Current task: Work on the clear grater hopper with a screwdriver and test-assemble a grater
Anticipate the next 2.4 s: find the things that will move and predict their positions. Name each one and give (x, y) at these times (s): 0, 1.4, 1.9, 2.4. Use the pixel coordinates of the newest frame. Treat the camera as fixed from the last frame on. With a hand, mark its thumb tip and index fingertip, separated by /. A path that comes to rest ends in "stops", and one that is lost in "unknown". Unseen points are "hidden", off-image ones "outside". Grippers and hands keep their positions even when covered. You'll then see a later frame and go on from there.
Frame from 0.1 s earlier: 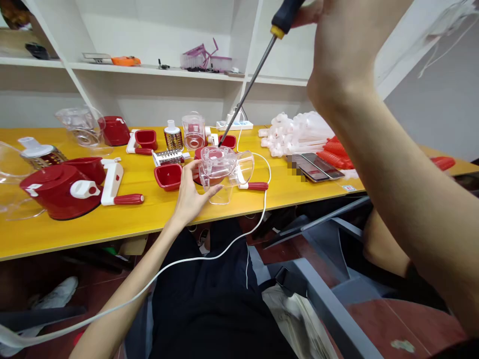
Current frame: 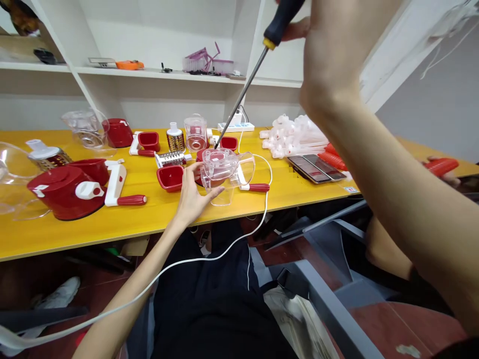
black and yellow screwdriver: (269, 44) (252, 79) (272, 85) (290, 90)
right hand: outside (280, 5)/outside unknown

